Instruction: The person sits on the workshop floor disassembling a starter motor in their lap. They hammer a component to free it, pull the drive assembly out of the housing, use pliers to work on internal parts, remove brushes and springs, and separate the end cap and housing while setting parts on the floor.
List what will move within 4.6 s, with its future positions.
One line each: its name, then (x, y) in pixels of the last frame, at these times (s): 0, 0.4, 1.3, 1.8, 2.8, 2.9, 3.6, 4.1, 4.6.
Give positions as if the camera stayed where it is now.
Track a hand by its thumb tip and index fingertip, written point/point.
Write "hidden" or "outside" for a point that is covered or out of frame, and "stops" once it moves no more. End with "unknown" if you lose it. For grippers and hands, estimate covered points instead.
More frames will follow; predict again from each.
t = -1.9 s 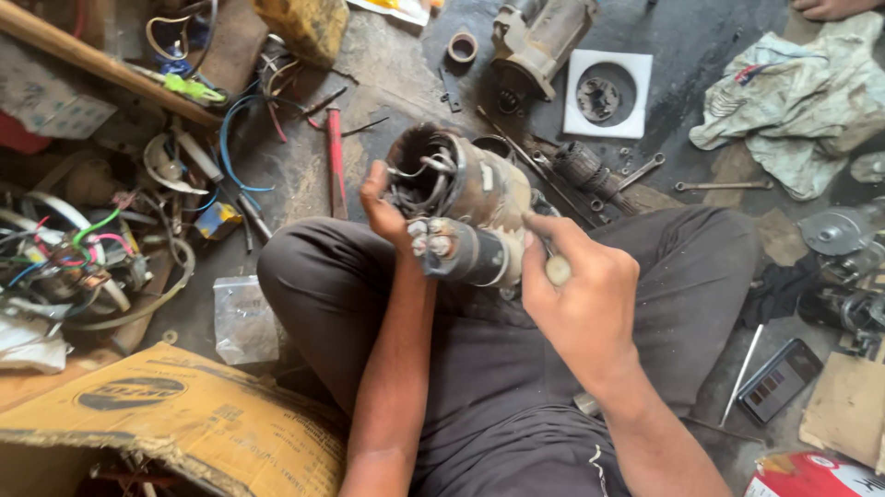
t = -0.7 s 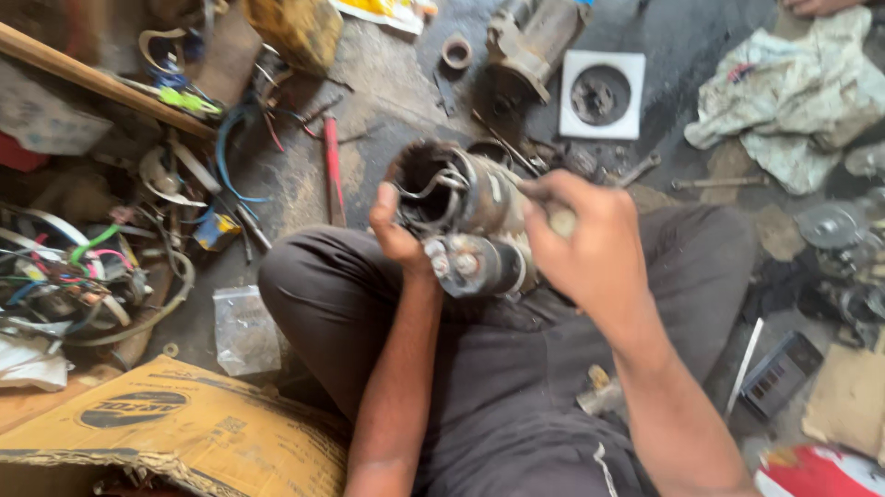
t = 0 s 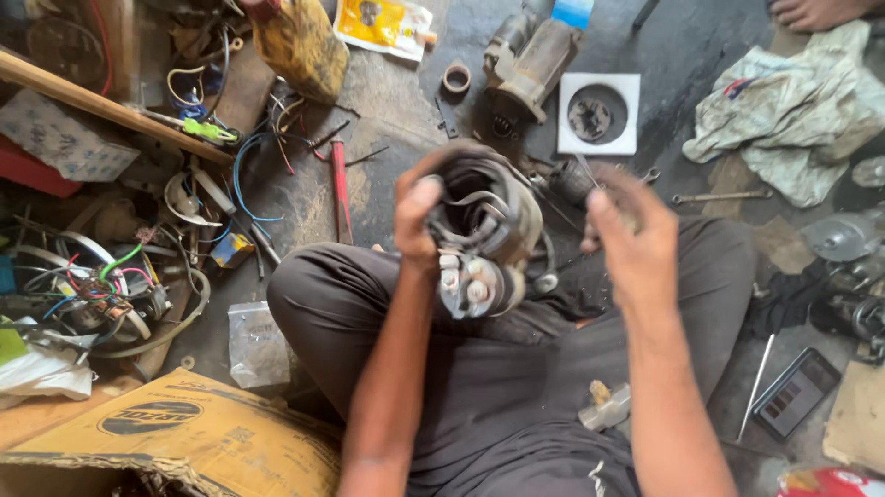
starter motor housing with solenoid: (481, 232) (516, 251) (549, 286) (540, 286) (539, 285) (535, 290) (504, 296) (503, 297) (506, 290)
screwdriver with pale green handle: (608, 202) (591, 215) (604, 351) (618, 316) (615, 297) (612, 314) (598, 343) (609, 333) (603, 307)
left hand: (425, 189)/(473, 150) (581, 229)/(567, 183) (538, 335)/(543, 234) (523, 347)/(538, 241) (503, 372)/(563, 286) (505, 352)/(567, 305) (485, 371)/(539, 345) (495, 371)/(549, 344) (497, 372)/(556, 345)
right hand: (580, 204)/(576, 187) (528, 286)/(562, 209) (594, 342)/(597, 319) (600, 302)/(593, 280) (600, 300)/(580, 285) (592, 319)/(575, 303) (588, 349)/(573, 328) (583, 334)/(567, 318) (585, 312)/(563, 301)

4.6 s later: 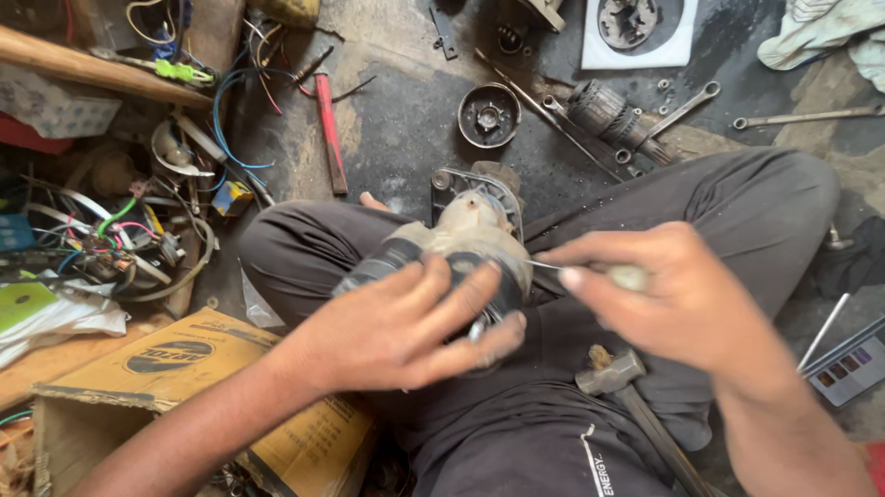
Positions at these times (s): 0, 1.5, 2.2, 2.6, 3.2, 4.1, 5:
starter motor housing with solenoid: (463, 255) (472, 296) (462, 294) (462, 294) (473, 282) (496, 273) (515, 262)
screwdriver with pale green handle: (592, 272) (590, 328) (574, 335) (554, 222) (577, 166) (540, 183) (562, 277)
thin bent metal tie wire: hidden (498, 269) (463, 302) (457, 252) (499, 199) (522, 190) (485, 213)
left hand: (458, 342)/(520, 320) (469, 343)/(442, 238) (421, 312)/(395, 299) (399, 254)/(381, 239) (403, 262)/(391, 243) (417, 275)/(417, 236) (453, 231)/(453, 197)
right hand: (569, 277)/(547, 262) (530, 342)/(535, 321) (526, 306)/(527, 297) (497, 202)/(493, 190) (549, 140)/(579, 143) (491, 113)/(492, 123) (496, 263)/(494, 219)

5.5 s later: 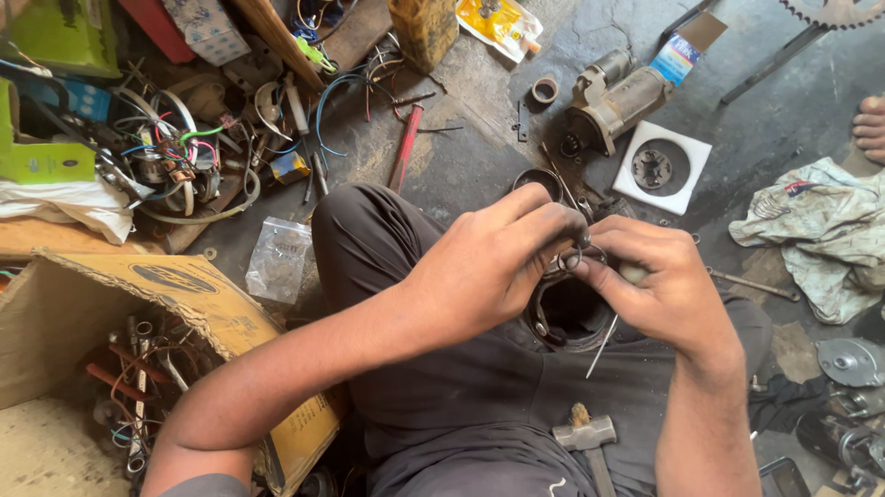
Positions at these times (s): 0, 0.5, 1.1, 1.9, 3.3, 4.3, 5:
starter motor housing with solenoid: (567, 301) (557, 291) (567, 296) (571, 297) (597, 303) stops
screwdriver with pale green handle: (619, 304) (625, 280) (623, 264) (628, 271) (660, 259) (675, 272) (658, 256)
thin bent metal tie wire: (578, 253) (539, 209) (549, 226) (579, 236) (599, 227) (625, 225) (610, 211)
left hand: (560, 254)/(569, 226) (522, 189)/(518, 165) (541, 284)/(534, 219) (525, 284)/(552, 243) (549, 277)/(592, 246) (546, 283)/(604, 223) (553, 282)/(593, 226)
right hand: (579, 267)/(584, 248) (577, 242)/(573, 226) (568, 239)/(561, 218) (573, 248)/(577, 226) (604, 213)/(615, 186) (646, 215)/(675, 213) (610, 197)/(628, 183)

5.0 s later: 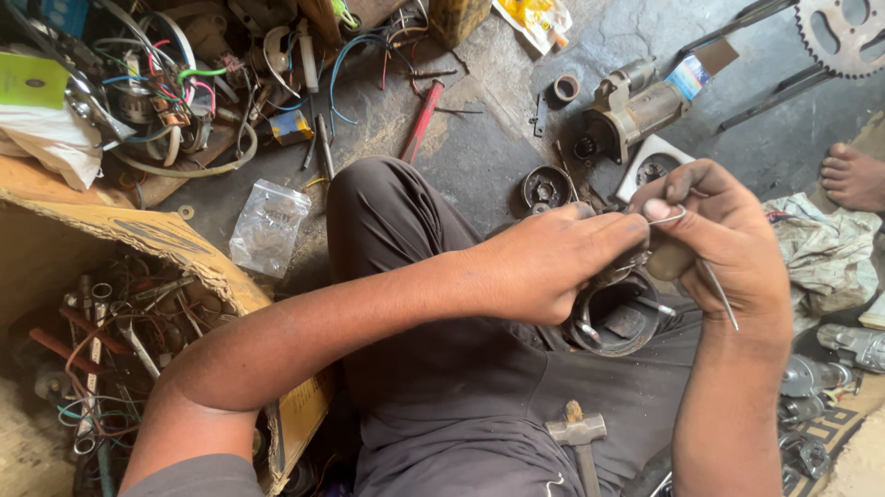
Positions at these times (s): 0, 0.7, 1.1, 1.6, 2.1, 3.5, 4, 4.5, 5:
starter motor housing with solenoid: (608, 304) (614, 299) (611, 297) (606, 299) (606, 298) (600, 301) (599, 303) (598, 304) (592, 296)
screwdriver with pale green handle: (698, 269) (690, 268) (718, 335) (678, 300) (655, 315) (739, 310) (639, 295) (646, 289) (661, 277)
thin bent metal tie wire: (664, 220) (668, 218) (616, 260) (636, 237) (661, 250) (512, 152) stops
left hand: (587, 284)/(645, 233) (599, 269)/(646, 223) (588, 264)/(631, 226) (587, 261)/(623, 227) (603, 280)/(647, 248) (565, 307)/(611, 251) (602, 257)/(595, 245) (598, 265)/(601, 247) (600, 257)/(599, 242)
right hand: (658, 206)/(677, 194) (656, 210)/(679, 195) (685, 272)/(730, 234) (609, 287)/(636, 247) (624, 283)/(647, 263) (871, 265)/(837, 269) (681, 272)/(669, 277) (581, 363)/(642, 277) (541, 327)/(640, 261)

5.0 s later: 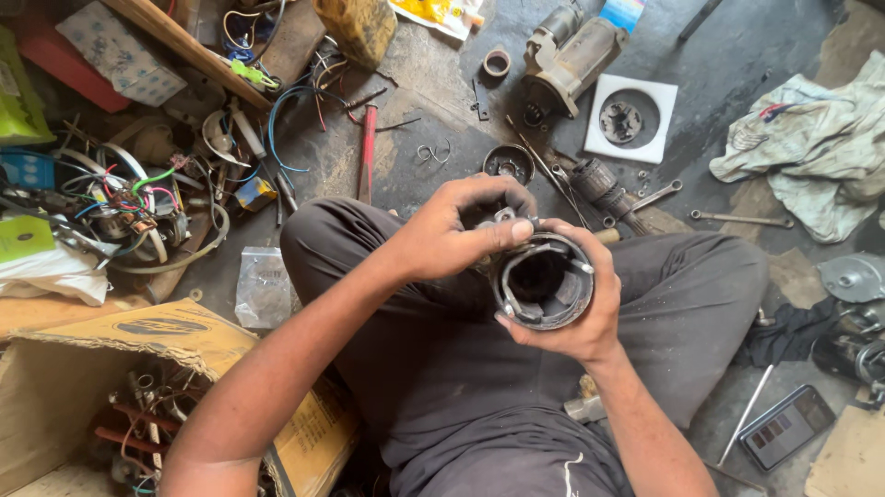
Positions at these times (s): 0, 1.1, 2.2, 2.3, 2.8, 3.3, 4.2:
starter motor housing with solenoid: (534, 273) (543, 221) (544, 209) (544, 217) (544, 217) (537, 218) (535, 220)
left hand: (524, 234)/(528, 217) (521, 178)/(559, 158) (513, 172)/(545, 123) (512, 174)/(536, 141) (523, 175)/(518, 155) (509, 178)/(511, 164) (516, 185)/(498, 161)
right hand: (501, 316)/(569, 225) (546, 271)/(577, 166) (530, 265)/(568, 166) (535, 266)/(565, 166) (535, 265)/(571, 163) (534, 268)/(565, 166) (531, 268)/(563, 169)

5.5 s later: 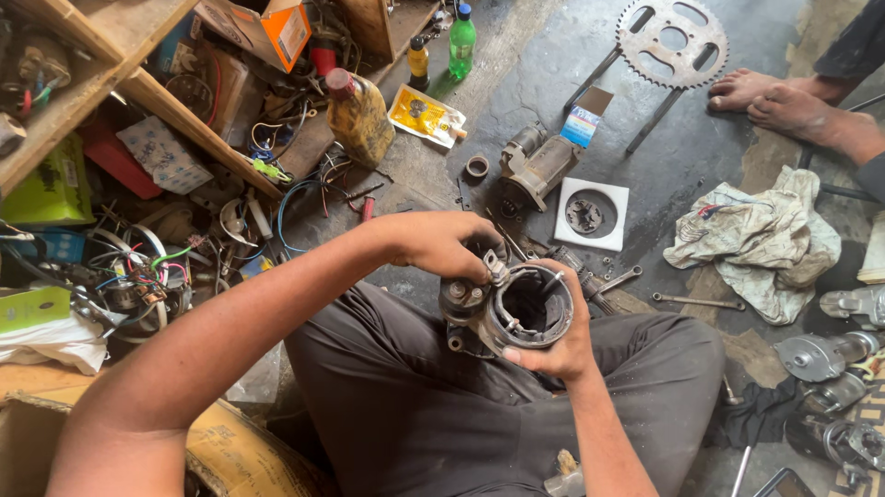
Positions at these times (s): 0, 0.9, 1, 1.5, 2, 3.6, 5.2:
starter motor housing with solenoid: (509, 304) (511, 305) (510, 306) (510, 304) (513, 306) (497, 325) hidden
left hand: (481, 277)/(495, 258) (485, 272)/(496, 274) (484, 271)/(495, 272) (462, 258)/(471, 256) (444, 241)/(446, 193) (475, 369)/(527, 291) unknown
right hand: (507, 352)/(535, 263) (505, 353)/(533, 264) (505, 354)/(533, 265) (510, 354)/(536, 266) (512, 351)/(539, 263) (551, 322)/(564, 301) unknown

